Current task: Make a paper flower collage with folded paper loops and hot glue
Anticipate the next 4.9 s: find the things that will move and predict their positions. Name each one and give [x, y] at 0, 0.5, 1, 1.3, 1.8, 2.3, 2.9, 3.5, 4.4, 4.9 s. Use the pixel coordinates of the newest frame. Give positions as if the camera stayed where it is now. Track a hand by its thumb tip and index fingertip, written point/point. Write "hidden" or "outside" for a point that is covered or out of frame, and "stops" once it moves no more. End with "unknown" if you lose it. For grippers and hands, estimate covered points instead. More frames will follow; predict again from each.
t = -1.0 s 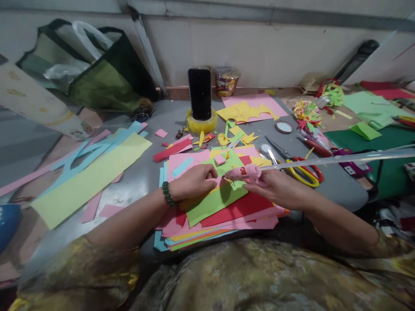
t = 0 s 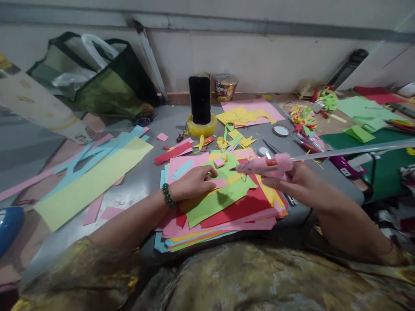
pink hot glue gun: [267, 166] [307, 129] [301, 138] stops
small pink paper strip: [220, 182] [217, 168] [219, 168] [222, 168] [222, 168] [226, 173] [225, 176] [227, 177] [228, 179] [225, 182]
left hand: [215, 184]/[216, 180] [222, 167]/[212, 176] [226, 171]/[215, 174] [228, 170]/[217, 176] [227, 172]/[220, 179] [224, 179]/[224, 186] [223, 181]/[224, 190] [227, 182]/[225, 188] [231, 183]/[229, 191] [229, 184]/[231, 188]
right hand: [259, 180]/[254, 182] [295, 133]/[295, 146] [287, 144]/[294, 155] [273, 160]/[269, 157] [230, 174]/[229, 180] [226, 172]/[234, 175] [227, 176]/[234, 174] [228, 174]/[235, 168] [226, 177]/[230, 167] [225, 180]/[230, 166]

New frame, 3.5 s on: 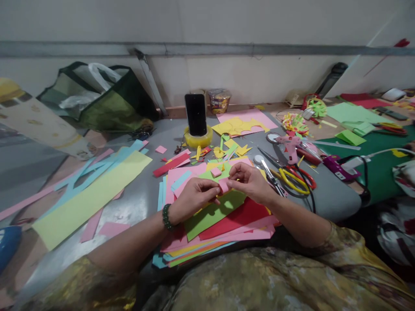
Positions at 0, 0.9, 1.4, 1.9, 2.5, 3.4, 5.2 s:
pink hot glue gun: [290, 146] [290, 146] [290, 146] [290, 146] [290, 146] [290, 146] [296, 156]
small pink paper strip: [224, 186] [224, 188] [223, 190] [223, 191] [225, 190] [230, 172] [230, 172]
small pink paper strip: hidden hidden hidden hidden hidden [192, 178] [220, 195]
left hand: [223, 191]/[222, 198] [227, 192]/[225, 200] [225, 193]/[228, 197] [224, 194]/[229, 198] [224, 192]/[221, 201] [192, 181]/[176, 192] [213, 198]/[211, 199]
right hand: [223, 183]/[231, 177] [222, 186]/[226, 176] [221, 190]/[226, 175] [221, 190]/[227, 176] [223, 191]/[225, 175] [235, 167]/[234, 160] [275, 174]/[271, 174]

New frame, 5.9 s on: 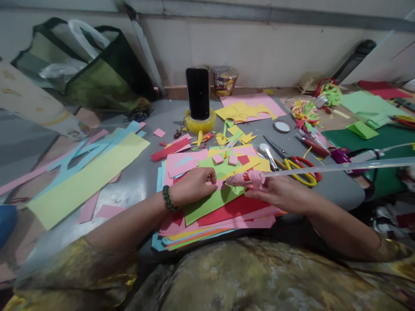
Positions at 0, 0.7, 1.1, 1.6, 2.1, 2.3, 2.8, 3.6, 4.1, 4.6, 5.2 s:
pink hot glue gun: [248, 180] [266, 177] [321, 122] [305, 134] [300, 136] stops
small pink paper strip: [219, 184] [220, 183] [223, 174] [222, 170] [223, 173] [224, 172] [228, 174] [228, 177] [230, 180] [231, 181] [236, 162]
left hand: [213, 186]/[213, 187] [218, 186]/[216, 184] [228, 176]/[218, 185] [225, 173]/[217, 179] [232, 174]/[219, 180] [229, 172]/[219, 178] [226, 178]/[225, 186] [224, 181]/[227, 187] [226, 183]/[228, 190] [226, 185]/[228, 191] [193, 174]/[188, 165]
right hand: [241, 193]/[262, 204] [258, 191]/[255, 189] [300, 129]/[306, 142] [289, 137]/[296, 151] [235, 184]/[220, 183] [232, 182]/[224, 186] [228, 174]/[235, 178] [225, 175]/[236, 178] [226, 179]/[236, 171] [225, 180]/[236, 171] [233, 158]/[239, 149]

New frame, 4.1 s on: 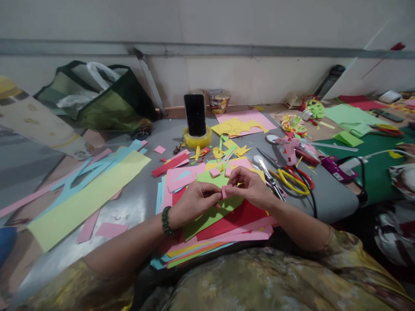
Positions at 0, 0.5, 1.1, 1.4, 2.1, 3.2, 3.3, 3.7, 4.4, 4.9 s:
small pink paper strip: [226, 192] [227, 193] [232, 174] [226, 178] stops
small pink paper strip: hidden hidden [189, 179] [188, 179] [181, 185] [203, 180] [204, 180] [204, 185] [206, 185] [211, 181]
left hand: [223, 195]/[225, 202] [223, 196]/[225, 203] [192, 187]/[187, 179] [184, 186]/[178, 183] [182, 180]/[164, 188] [215, 175]/[210, 186] [215, 173]/[212, 185] [214, 172]/[213, 188] [205, 173]/[202, 180] [220, 182]/[209, 188]
right hand: [222, 191]/[231, 183] [221, 192]/[231, 183] [227, 171]/[233, 162] [222, 174]/[225, 170] [225, 173]/[229, 175] [205, 176]/[210, 172] [204, 175]/[213, 170] [202, 180]/[210, 169] [213, 177]/[210, 163] [211, 176]/[217, 163]

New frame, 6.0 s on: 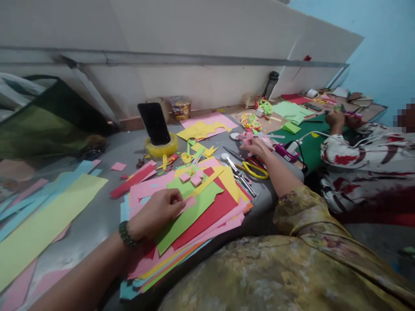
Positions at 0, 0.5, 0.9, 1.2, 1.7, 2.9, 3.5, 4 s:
pink hot glue gun: [248, 140] [229, 170] [208, 188] [207, 188] [209, 192] [246, 142] stops
small pink paper strip: [189, 203] [185, 205] [183, 206] [182, 206] [185, 205] [177, 188] [178, 183] [184, 186]
left hand: [187, 202]/[178, 210] [184, 203]/[178, 210] [184, 203]/[177, 211] [183, 203]/[177, 210] [182, 204]/[178, 210] [182, 189]/[171, 189] [184, 184]/[178, 191] [187, 192]/[185, 197]
right hand: [241, 147]/[245, 151] [225, 183]/[230, 182] [209, 200]/[232, 198] [210, 201]/[229, 200] [211, 205]/[232, 201] [242, 154]/[248, 159] [182, 188]/[188, 192] [178, 187]/[193, 187]

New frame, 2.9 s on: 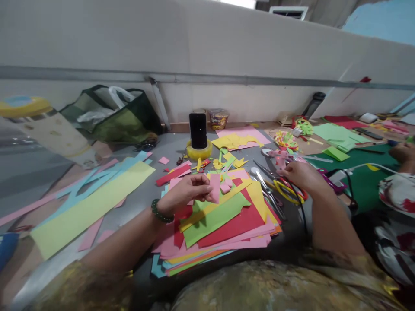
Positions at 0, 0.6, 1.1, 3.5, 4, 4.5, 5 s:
small pink paper strip: [214, 188] [215, 184] [219, 188] [234, 180] stops
left hand: [219, 190]/[207, 188] [221, 186]/[212, 192] [220, 194]/[216, 198] unknown
right hand: [275, 171]/[281, 177] [218, 190]/[220, 194] [216, 188]/[225, 191] [232, 178]/[233, 168] [239, 169]/[237, 164] [244, 159]/[246, 162] [246, 162]/[246, 162]

